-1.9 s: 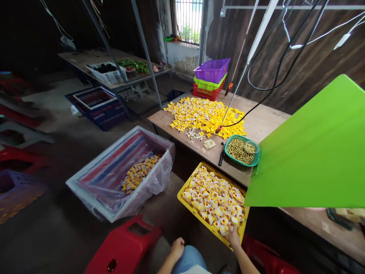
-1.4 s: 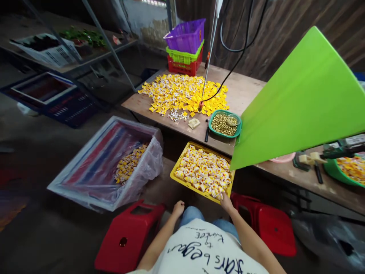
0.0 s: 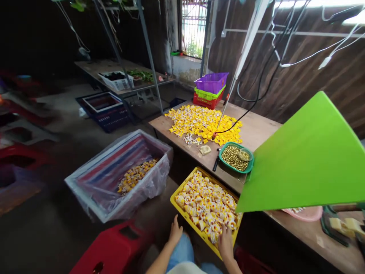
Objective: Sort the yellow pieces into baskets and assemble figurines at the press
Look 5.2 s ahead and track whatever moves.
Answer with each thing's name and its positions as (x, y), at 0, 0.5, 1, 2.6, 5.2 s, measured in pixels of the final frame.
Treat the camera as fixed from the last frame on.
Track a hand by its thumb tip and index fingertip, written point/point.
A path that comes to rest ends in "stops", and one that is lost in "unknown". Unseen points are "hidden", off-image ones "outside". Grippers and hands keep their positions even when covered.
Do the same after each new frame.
purple plastic basket: (212, 82) (212, 82) (212, 82) (215, 81) (157, 144)
yellow basket of figurine parts: (208, 207) (203, 187) stops
right hand: (218, 238)/(218, 225) (185, 178)/(183, 176) (182, 139)/(182, 136) (213, 100)/(212, 100) (178, 145)/(178, 144)

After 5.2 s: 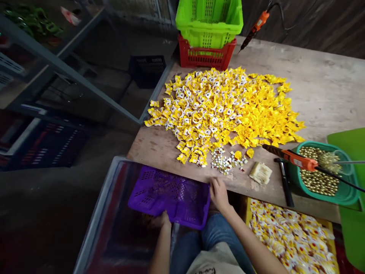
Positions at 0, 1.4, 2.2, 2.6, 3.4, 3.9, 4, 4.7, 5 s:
handful of yellow and white pieces: (192, 152) (191, 145) (183, 147) (180, 164) (183, 193) stops
handful of yellow and white pieces: hidden hidden hidden hidden (169, 119) (172, 125) (173, 130) (172, 157) (173, 164)
left hand: (165, 205)/(161, 205) (189, 153)/(187, 144) (183, 140)/(179, 134) (176, 163)/(172, 156) (163, 160)/(159, 154) (170, 121)/(166, 113) (171, 124)/(168, 117) (172, 147)/(170, 150) (172, 157)/(170, 160)
right hand: (211, 185)/(207, 179) (194, 164)/(192, 162) (186, 147)/(187, 142) (184, 167)/(182, 164) (184, 153)/(182, 149) (178, 129)/(181, 119) (176, 133)/(179, 123) (177, 162)/(177, 149) (176, 172)/(174, 160)

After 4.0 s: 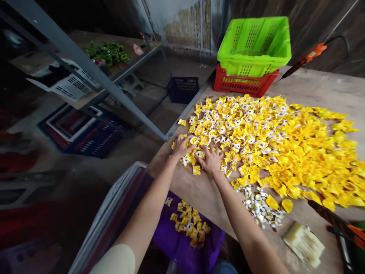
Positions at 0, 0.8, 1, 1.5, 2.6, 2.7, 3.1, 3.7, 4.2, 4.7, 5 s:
handful of yellow and white pieces: (194, 152) (188, 183) (188, 193) (183, 227) (192, 228) (192, 228) (192, 228) (192, 228) hidden hidden hidden
handful of yellow and white pieces: hidden hidden hidden (205, 187) (204, 182) (202, 183) (203, 183) (202, 175) (191, 209) (189, 221) (189, 221)
left hand: (194, 145)/(192, 137) (190, 171)/(187, 173) (188, 183)/(185, 185) (180, 225)/(180, 225) (201, 176)/(198, 161) (201, 175)/(199, 161) (203, 174)/(203, 162) (202, 171)/(203, 160) (188, 215)/(192, 207) (183, 233)/(188, 232) (189, 222)/(194, 220)
right hand: (197, 156)/(203, 146) (192, 189)/(195, 174) (188, 202)/(189, 186) (182, 249)/(177, 232) (207, 189)/(209, 177) (208, 189)/(210, 177) (213, 181)/(213, 172) (208, 173)/(207, 162) (193, 216)/(193, 205) (234, 189)/(234, 179) (236, 183)/(234, 180)

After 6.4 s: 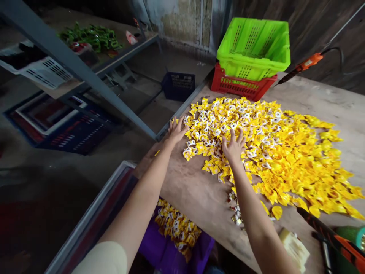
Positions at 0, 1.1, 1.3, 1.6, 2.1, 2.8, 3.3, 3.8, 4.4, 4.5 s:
handful of yellow and white pieces: (202, 141) (190, 179) (179, 203) (173, 229) (181, 230) stops
yellow plastic piece: hidden hidden hidden hidden hidden hidden (237, 184) (203, 178) hidden hidden
left hand: (189, 128)/(184, 118) (191, 178)/(191, 175) (179, 201)/(179, 196) (167, 228)/(169, 228) (187, 195)/(188, 190) (212, 201)/(215, 200) (238, 187)/(238, 182) (199, 180)/(201, 175) (198, 146)/(192, 133) (197, 145)/(191, 133)
right hand: (223, 138)/(229, 131) (192, 185)/(192, 173) (180, 211)/(177, 198) (170, 249)/(163, 237) (211, 190)/(215, 177) (227, 217)/(226, 210) (188, 261)/(182, 254) (241, 206)/(238, 196) (224, 157)/(226, 146) (231, 144)/(236, 136)

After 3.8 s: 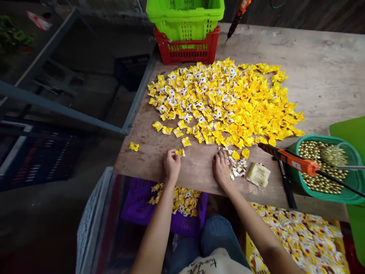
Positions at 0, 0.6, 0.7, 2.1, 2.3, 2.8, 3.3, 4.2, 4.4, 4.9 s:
handful of yellow and white pieces: hidden (175, 128) (177, 124) (174, 139) (172, 152) (162, 188) (174, 202) (174, 202) hidden hidden
small bunch of yellow pieces: hidden hidden hidden hidden hidden (200, 137) (200, 137) (197, 172) (184, 199) (180, 202)
small bunch of yellow and white pieces: hidden hidden hidden hidden hidden hidden hidden (181, 133) (176, 153) (163, 202)
left hand: (177, 156)/(177, 152) (166, 127)/(156, 117) (165, 127)/(155, 117) (164, 130)/(162, 122) (168, 137)/(167, 131) (156, 192)/(157, 183) (160, 196)/(161, 195) (184, 142)/(187, 139) (178, 160)/(180, 158) (167, 210)/(171, 208)
right hand: (217, 162)/(214, 156) (190, 128)/(190, 118) (194, 114)/(197, 106) (185, 134)/(189, 125) (175, 147)/(178, 138) (171, 200)/(169, 192) (192, 184)/(187, 179) (196, 177)/(196, 168) (184, 207)/(182, 197) (189, 177)/(186, 177)

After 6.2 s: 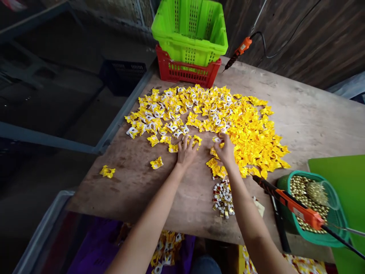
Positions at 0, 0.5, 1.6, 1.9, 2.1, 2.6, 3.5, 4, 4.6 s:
handful of yellow and white pieces: hidden (174, 131) (181, 136) (173, 134) (172, 138) (169, 144) outside outside outside
handful of yellow and white pieces: hidden hidden hidden hidden hidden (173, 186) (173, 186) (173, 180) (181, 183)
left hand: (196, 149)/(199, 144) (183, 166)/(168, 155) (169, 133)/(151, 122) unknown
right hand: (218, 141)/(220, 133) (204, 126)/(204, 120) (207, 126)/(208, 122) (197, 121)/(199, 116) (184, 130)/(186, 125) (178, 140)/(179, 138) (164, 248)/(160, 240) (178, 176)/(180, 166) (196, 175)/(196, 169)

